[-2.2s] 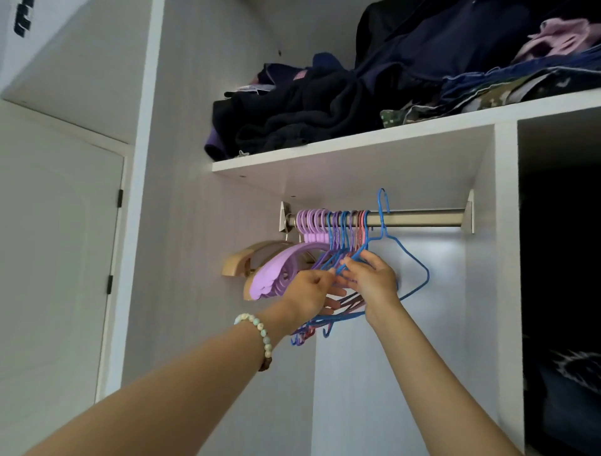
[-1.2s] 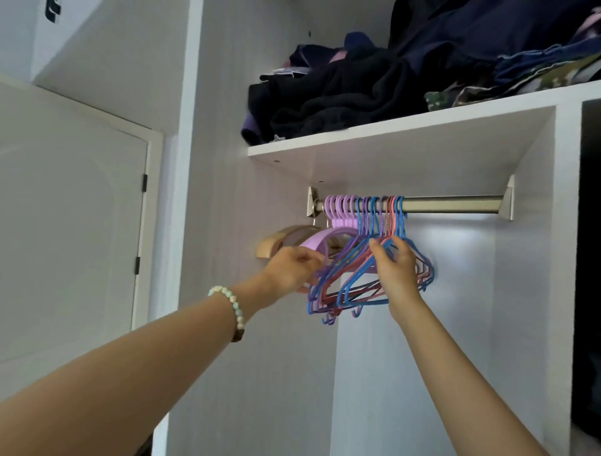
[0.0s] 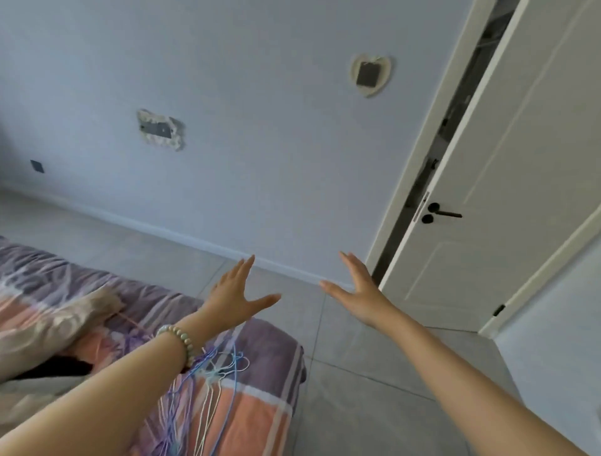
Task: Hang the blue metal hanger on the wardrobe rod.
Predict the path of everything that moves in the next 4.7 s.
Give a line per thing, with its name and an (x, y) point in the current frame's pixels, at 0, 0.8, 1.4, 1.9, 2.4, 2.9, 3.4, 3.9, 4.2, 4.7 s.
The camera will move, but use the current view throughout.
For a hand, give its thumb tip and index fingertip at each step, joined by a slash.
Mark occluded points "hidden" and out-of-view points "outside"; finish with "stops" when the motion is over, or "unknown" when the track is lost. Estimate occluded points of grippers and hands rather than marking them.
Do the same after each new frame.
blue metal hanger: (208, 400) (208, 400) (198, 406) (217, 371) (331, 254) outside hidden hidden hidden hidden
left hand: (284, 293)/(252, 252) (175, 424)/(153, 409) (178, 452)/(161, 437) (178, 420)/(185, 420) (279, 291)/(287, 302) (560, 211)/(554, 248) unknown
right hand: (319, 279)/(337, 247) (204, 432)/(223, 409) (198, 455)/(201, 453) (204, 435)/(206, 429) (308, 320)/(309, 319) outside unknown

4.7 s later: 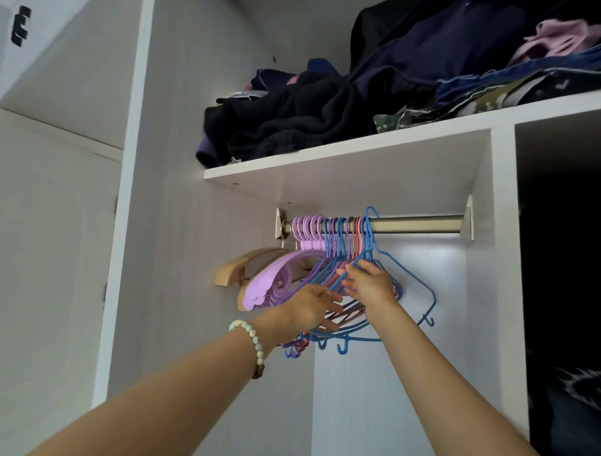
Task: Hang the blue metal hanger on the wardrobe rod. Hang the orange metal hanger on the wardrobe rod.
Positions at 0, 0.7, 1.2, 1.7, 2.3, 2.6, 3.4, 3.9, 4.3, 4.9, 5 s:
blue metal hanger: (376, 296) (357, 306) stops
left hand: (333, 295)/(340, 300) (223, 266)/(235, 273) outside unknown
right hand: (347, 266)/(347, 262) (293, 237)/(312, 224) outside unknown

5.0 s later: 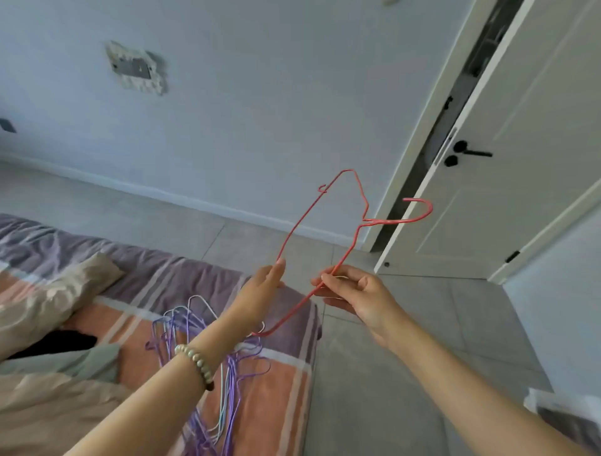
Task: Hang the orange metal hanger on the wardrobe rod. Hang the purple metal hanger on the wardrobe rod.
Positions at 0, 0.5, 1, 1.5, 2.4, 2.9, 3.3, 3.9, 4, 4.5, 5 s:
left hand: (282, 258)/(287, 267) outside unknown
right hand: (322, 277)/(317, 277) outside unknown

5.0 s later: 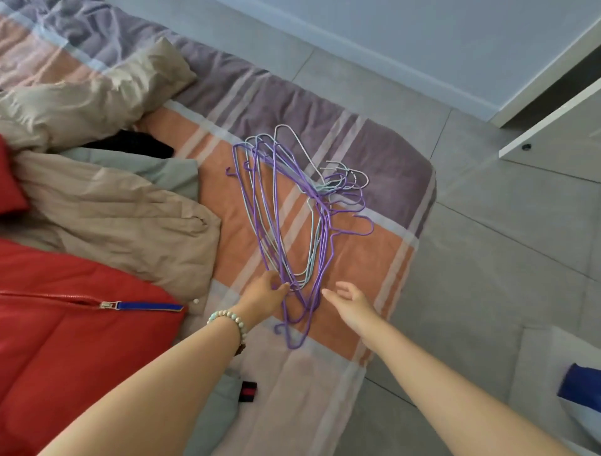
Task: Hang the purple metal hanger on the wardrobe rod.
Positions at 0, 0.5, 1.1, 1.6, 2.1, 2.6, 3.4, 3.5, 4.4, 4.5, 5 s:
purple metal hanger: (303, 240) (303, 242) (393, 160) hidden hidden hidden hidden hidden hidden hidden hidden
left hand: (288, 283)/(279, 277) (297, 308)/(291, 305) (321, 223)/(339, 238) unknown
right hand: (323, 289)/(334, 283) (315, 303)/(319, 295) (358, 244)/(360, 225) unknown

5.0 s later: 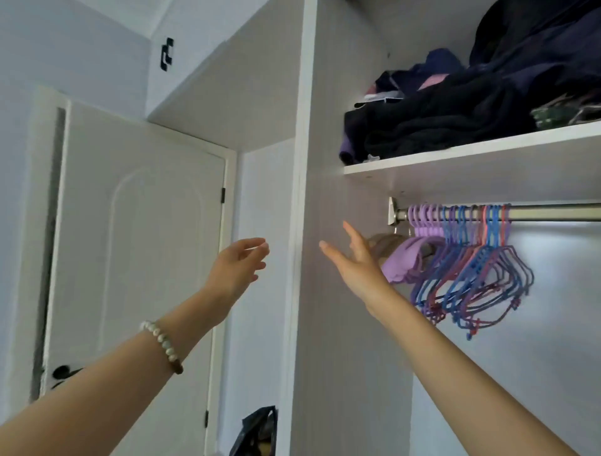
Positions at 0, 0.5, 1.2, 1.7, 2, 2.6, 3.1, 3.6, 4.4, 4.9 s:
purple metal hanger: hidden hidden hidden hidden hidden hidden hidden outside (415, 378) (529, 305)
left hand: (265, 244)/(265, 240) outside unknown
right hand: (321, 241)/(342, 218) outside unknown

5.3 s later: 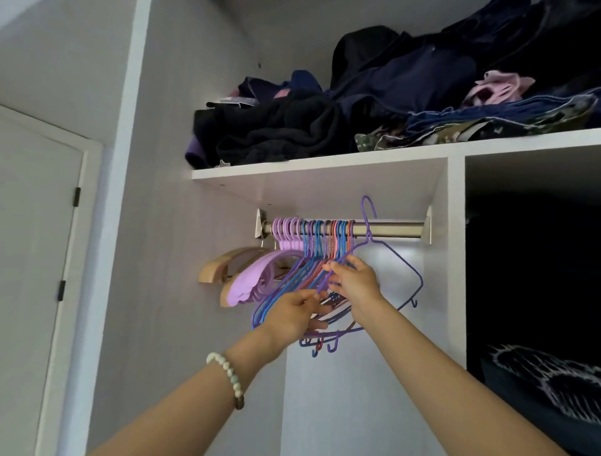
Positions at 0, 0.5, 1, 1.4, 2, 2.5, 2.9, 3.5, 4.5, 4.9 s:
purple metal hanger: (364, 290) (346, 301) (352, 302) (352, 302) hidden hidden hidden hidden hidden hidden
left hand: (317, 292)/(329, 294) (313, 312)/(319, 312) (225, 295)/(235, 289) outside unknown
right hand: (330, 263)/(337, 254) (327, 283)/(327, 276) (277, 257)/(296, 239) outside/(14, 220) unknown

